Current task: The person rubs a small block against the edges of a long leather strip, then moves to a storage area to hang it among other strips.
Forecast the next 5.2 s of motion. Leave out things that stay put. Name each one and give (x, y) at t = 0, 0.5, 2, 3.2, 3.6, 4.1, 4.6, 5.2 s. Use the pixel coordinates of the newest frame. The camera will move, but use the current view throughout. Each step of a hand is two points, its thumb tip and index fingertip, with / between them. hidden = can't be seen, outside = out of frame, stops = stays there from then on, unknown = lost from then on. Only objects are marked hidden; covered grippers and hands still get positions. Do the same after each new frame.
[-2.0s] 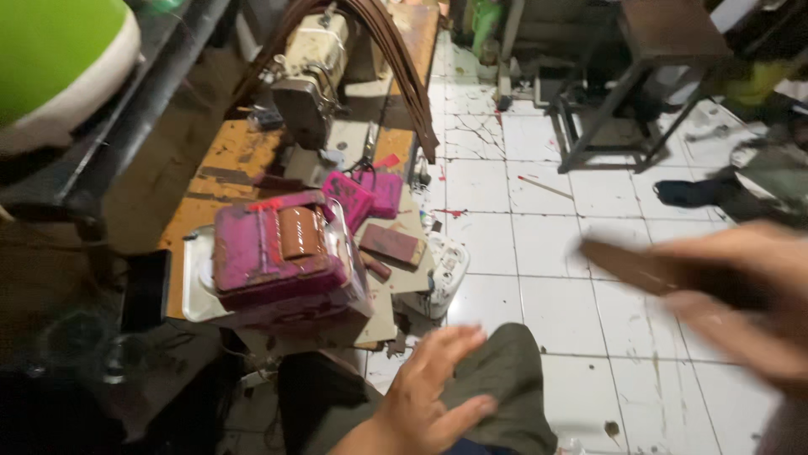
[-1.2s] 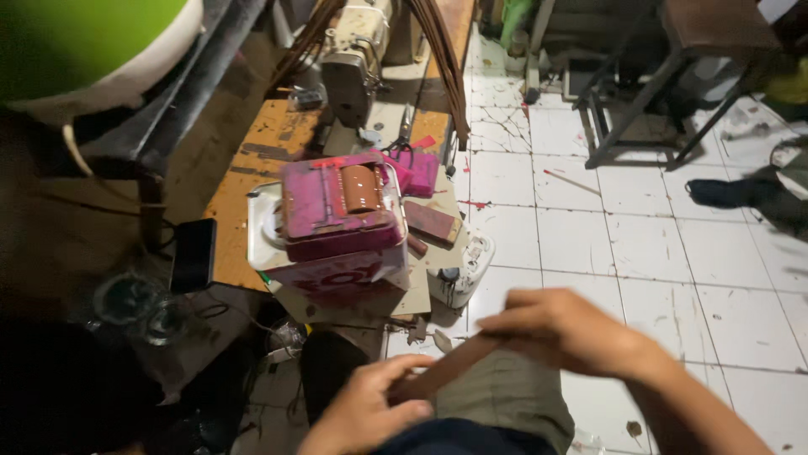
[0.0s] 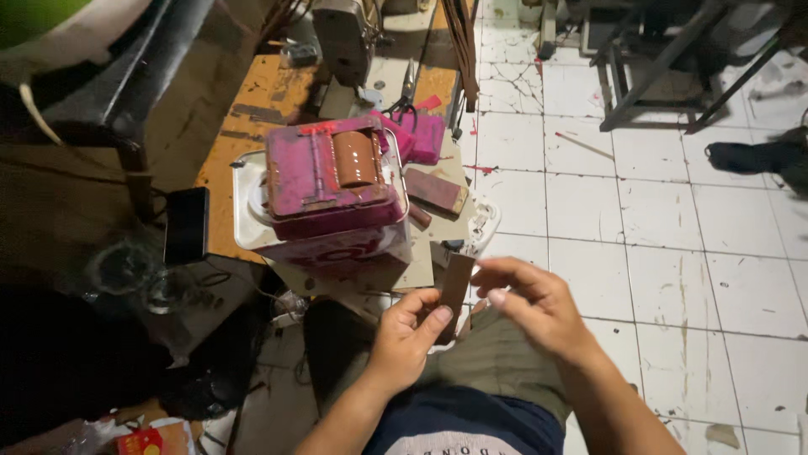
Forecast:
long brown leather strip: (454, 288) (468, 300) (438, 302) (436, 298) (445, 301) (449, 302) (447, 305) (475, 318)
reddish-brown sanding block: (436, 192) (436, 192) (436, 192) (517, 196) (534, 252) (547, 262) (561, 288) (508, 305)
left hand: (447, 312)/(452, 299) (467, 321)/(470, 315) (412, 332)/(432, 300) (422, 324)/(435, 284) (439, 315)/(455, 270) (440, 318)/(459, 271) (440, 315)/(459, 271) (470, 332)/(477, 285)
right hand: (491, 295)/(479, 266) (475, 300)/(474, 297) (543, 201)/(549, 201) (536, 219)/(511, 214) (550, 290)/(529, 257) (571, 290)/(530, 275) (539, 314)/(557, 271) (512, 316)/(494, 305)

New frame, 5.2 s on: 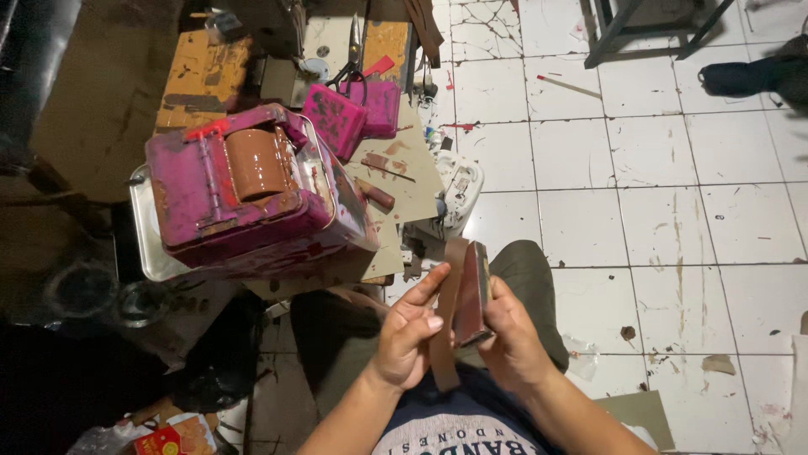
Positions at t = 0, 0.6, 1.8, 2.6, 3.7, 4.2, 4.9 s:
long brown leather strip: (447, 303) (418, 324) (438, 311) (435, 314) (472, 284) (452, 277) (442, 305)
reddish-brown sanding block: (472, 293) (476, 277) (506, 256) (495, 267) (540, 172) (546, 165) (485, 287)
left hand: (442, 320)/(447, 267) (420, 307)/(429, 270) (438, 307)/(455, 257) (437, 308)/(452, 256) (442, 327)/(457, 298) (422, 330)/(447, 269) (432, 324)/(452, 267)
right hand: (482, 300)/(465, 287) (471, 314)/(488, 274) (499, 289)/(520, 254) (504, 303)/(507, 268) (528, 205)/(538, 171) (528, 192)/(548, 151) (486, 315)/(490, 284)

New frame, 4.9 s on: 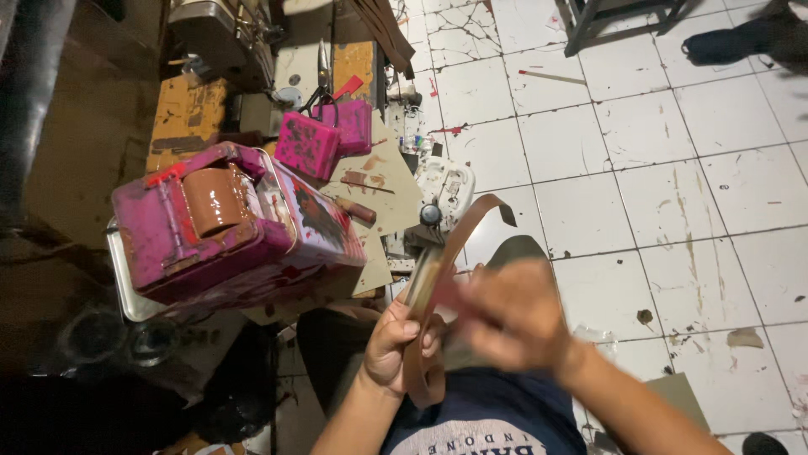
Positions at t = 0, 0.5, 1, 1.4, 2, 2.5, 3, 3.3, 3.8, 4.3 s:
long brown leather strip: (427, 310) (443, 272) (424, 309) (432, 301) (450, 301) (432, 273) (422, 319) (421, 325) (424, 326) (450, 304)
reddish-brown sanding block: (444, 291) (437, 317) (471, 253) (507, 226) (481, 175) (422, 328) (453, 274) (448, 281) (446, 281) (486, 203)
left hand: (417, 330)/(434, 271) (413, 324)/(435, 267) (414, 324)/(435, 266) (421, 326)/(444, 268) (412, 364)/(443, 307) (388, 334)/(423, 274) (412, 335)/(426, 283) (414, 335)/(429, 288) (419, 337)/(432, 286) (433, 330)/(449, 290)
right hand: (462, 316)/(460, 286) (449, 342)/(450, 304) (471, 284)/(485, 243) (488, 264)/(500, 228) (476, 206)/(481, 184) (436, 362)/(439, 312) (461, 305)/(465, 266) (456, 310)/(460, 273) (461, 300)/(457, 273) (492, 242)/(497, 208)

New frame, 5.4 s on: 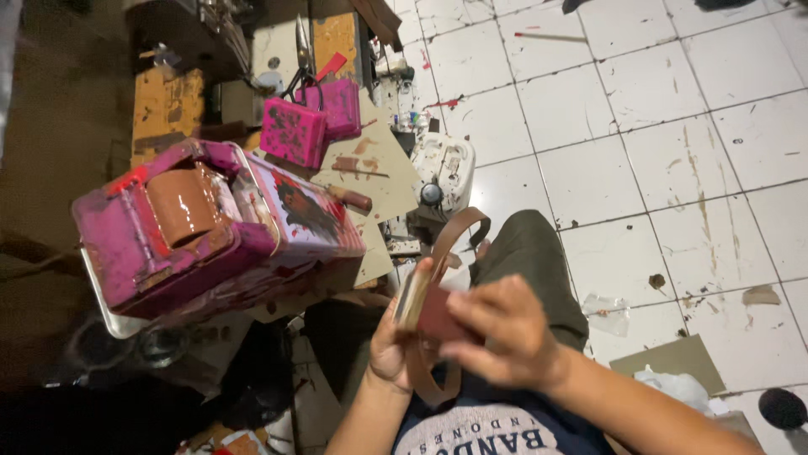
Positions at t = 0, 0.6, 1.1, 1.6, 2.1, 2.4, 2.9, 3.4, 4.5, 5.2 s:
long brown leather strip: (439, 253) (437, 259) (429, 297) (459, 285) (440, 276) (432, 295) (428, 306) (445, 253) (443, 295) (424, 300)
reddish-brown sanding block: (434, 312) (436, 295) (500, 234) (474, 149) (484, 150) (461, 239) (463, 257) (438, 312) (487, 216) (475, 186)
left hand: (404, 322)/(427, 261) (418, 314)/(433, 258) (417, 317)/(437, 262) (443, 329)/(452, 299) (425, 317)/(440, 256) (424, 305)/(437, 248) (423, 314)/(433, 260) (404, 322)/(436, 253) (433, 320)/(448, 254) (414, 329)/(429, 267)
right hand: (444, 352)/(456, 301) (446, 334)/(458, 293) (491, 276)/(493, 212) (464, 184)/(482, 160) (482, 176)/(487, 145) (469, 276)/(481, 235) (470, 284)/(485, 247) (451, 351)/(460, 297) (483, 256)/(478, 219) (468, 225)/(493, 169)

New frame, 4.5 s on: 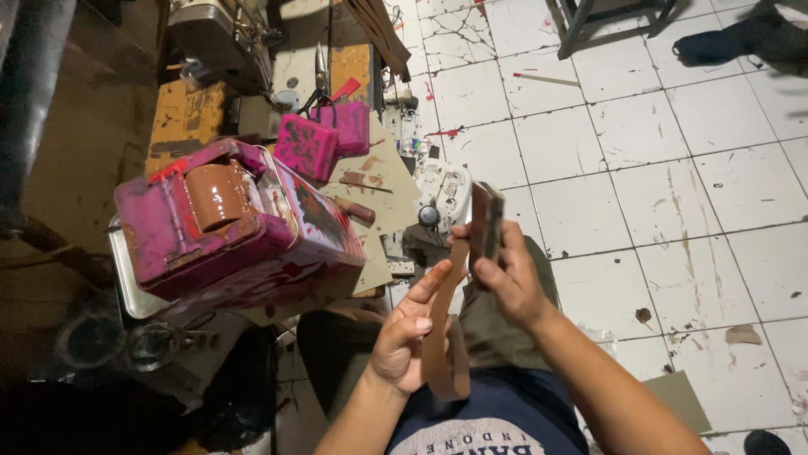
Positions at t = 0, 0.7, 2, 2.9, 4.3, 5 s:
long brown leather strip: (441, 301) (422, 304) (411, 335) (450, 299) (434, 277) (433, 298)
reddish-brown sanding block: (486, 227) (476, 201) (434, 316) (505, 194) (431, 332) (490, 252)
left hand: (430, 323)/(447, 264) (412, 331)/(428, 275) (410, 327)/(433, 267) (432, 341)/(444, 302) (416, 326)/(431, 269) (414, 334)/(436, 273)
right hand: (481, 264)/(477, 231) (468, 237)/(492, 187) (453, 342)/(458, 308) (495, 233)/(500, 204) (440, 371)/(452, 319) (485, 295)/(484, 252)

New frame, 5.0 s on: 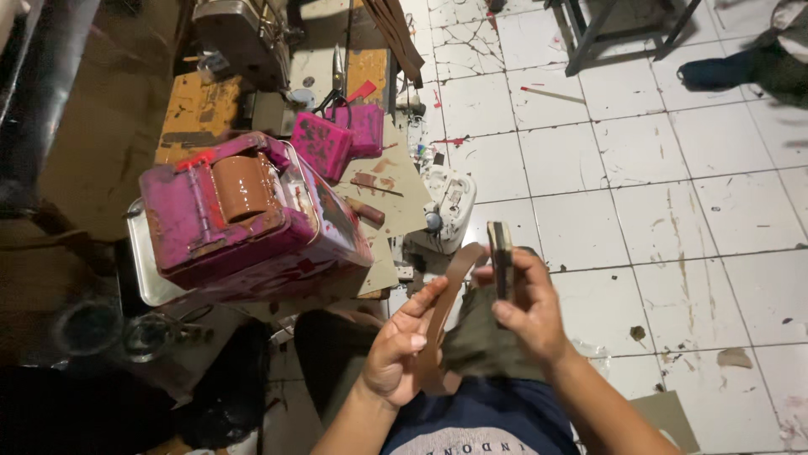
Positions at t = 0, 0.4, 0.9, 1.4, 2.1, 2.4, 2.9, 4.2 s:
long brown leather strip: (442, 306) (457, 309) (430, 318) (430, 326) (435, 327) (447, 324) (429, 332) (422, 350)
reddish-brown sanding block: (501, 263) (492, 233) (490, 221) (456, 313) (491, 247) (485, 222) (476, 218) (480, 278)
left hand: (423, 341)/(445, 281) (440, 359)/(455, 312) (415, 348)/(434, 278) (421, 337)/(438, 270) (424, 343)/(449, 275) (437, 340)/(450, 298) (419, 359)/(440, 299) (423, 350)/(441, 283)
right hand: (495, 304)/(494, 263) (482, 272)/(489, 236) (486, 251)/(500, 212) (458, 353)/(474, 298) (486, 286)/(495, 244) (481, 254)/(490, 226) (470, 243)/(483, 213) (474, 307)/(495, 269)

